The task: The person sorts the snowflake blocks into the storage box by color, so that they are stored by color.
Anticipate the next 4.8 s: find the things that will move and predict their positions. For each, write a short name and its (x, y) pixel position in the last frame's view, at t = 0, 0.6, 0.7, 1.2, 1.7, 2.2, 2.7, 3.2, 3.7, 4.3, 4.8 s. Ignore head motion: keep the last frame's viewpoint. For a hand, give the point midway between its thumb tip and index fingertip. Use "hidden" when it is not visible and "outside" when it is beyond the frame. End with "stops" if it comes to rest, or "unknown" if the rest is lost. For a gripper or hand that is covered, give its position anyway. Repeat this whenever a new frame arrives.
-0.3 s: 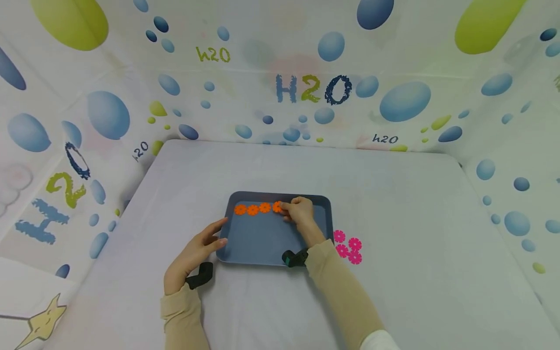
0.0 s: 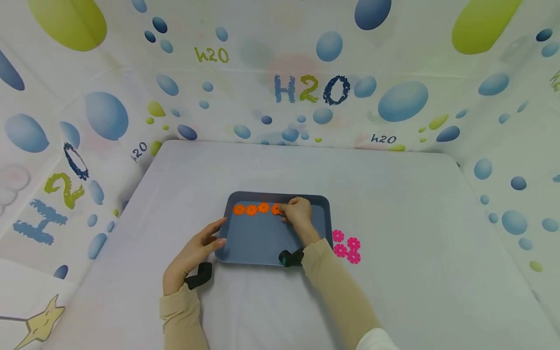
right hand: (275, 205) (277, 207) (277, 207) (276, 208) (274, 201) (280, 185) (296, 170) (319, 169) (331, 185) (333, 208) (332, 221)

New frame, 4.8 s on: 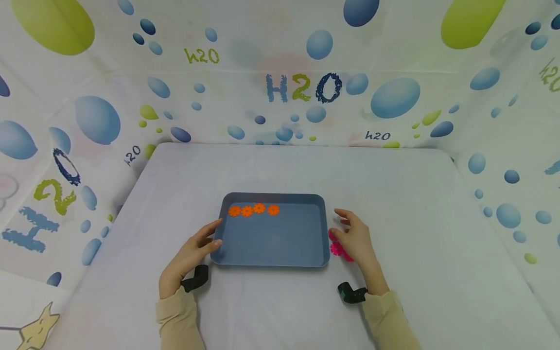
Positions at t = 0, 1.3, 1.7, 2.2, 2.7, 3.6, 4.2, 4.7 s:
pink snowflake block: (333, 234) (338, 234) (345, 225) (341, 211) (330, 202) (277, 187) (246, 200) (233, 213)
right hand: (327, 220) (334, 229) (342, 222) (338, 210) (327, 199) (274, 184) (242, 197) (234, 210)

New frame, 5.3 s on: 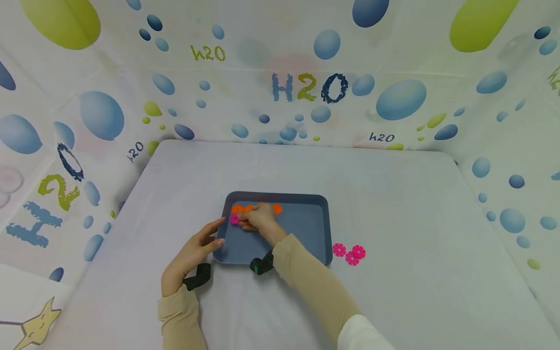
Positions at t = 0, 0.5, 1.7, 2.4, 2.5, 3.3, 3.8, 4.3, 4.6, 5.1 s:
right hand: (236, 213) (235, 216) (255, 191) (274, 184) (278, 185) (316, 204) (331, 215) (333, 236) (332, 240) (330, 242)

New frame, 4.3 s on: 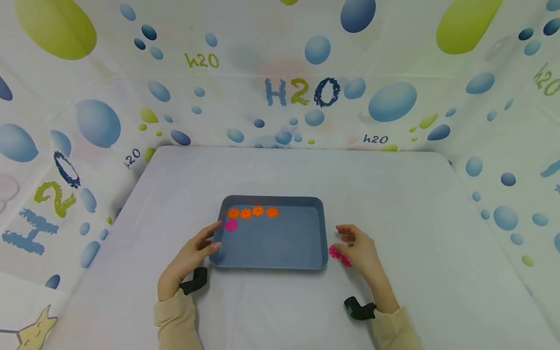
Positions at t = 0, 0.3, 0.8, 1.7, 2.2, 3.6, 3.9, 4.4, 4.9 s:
pink snowflake block: (334, 251) (334, 251) (334, 251) (337, 253) (339, 255) (333, 213) (324, 212) (300, 201) (280, 199)
right hand: (328, 237) (327, 242) (325, 243) (330, 251) (332, 254) (329, 212) (319, 209) (296, 200) (276, 197)

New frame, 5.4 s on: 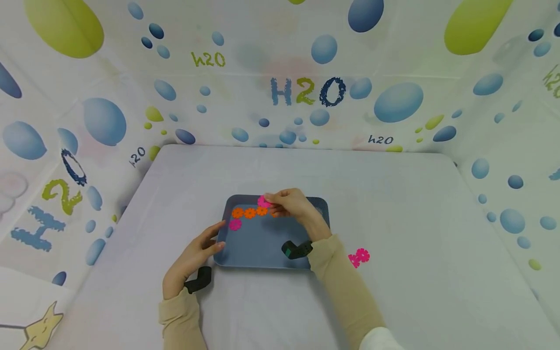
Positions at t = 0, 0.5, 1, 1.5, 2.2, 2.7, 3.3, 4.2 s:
pink snowflake block: (264, 202) (258, 212) (252, 223) (250, 224) stops
right hand: (259, 200) (254, 211) (249, 221) (248, 223) (246, 225) (248, 221) (258, 207) (289, 191)

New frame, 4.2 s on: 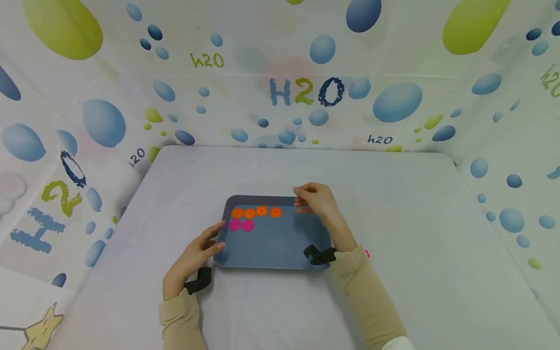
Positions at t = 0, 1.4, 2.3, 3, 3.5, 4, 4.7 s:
pink snowflake block: (352, 261) (352, 261) (352, 261) (354, 262) (355, 262) (359, 266) (352, 229)
right hand: (288, 191) (339, 225) (345, 256) (348, 260) (352, 263) (356, 265) (348, 230)

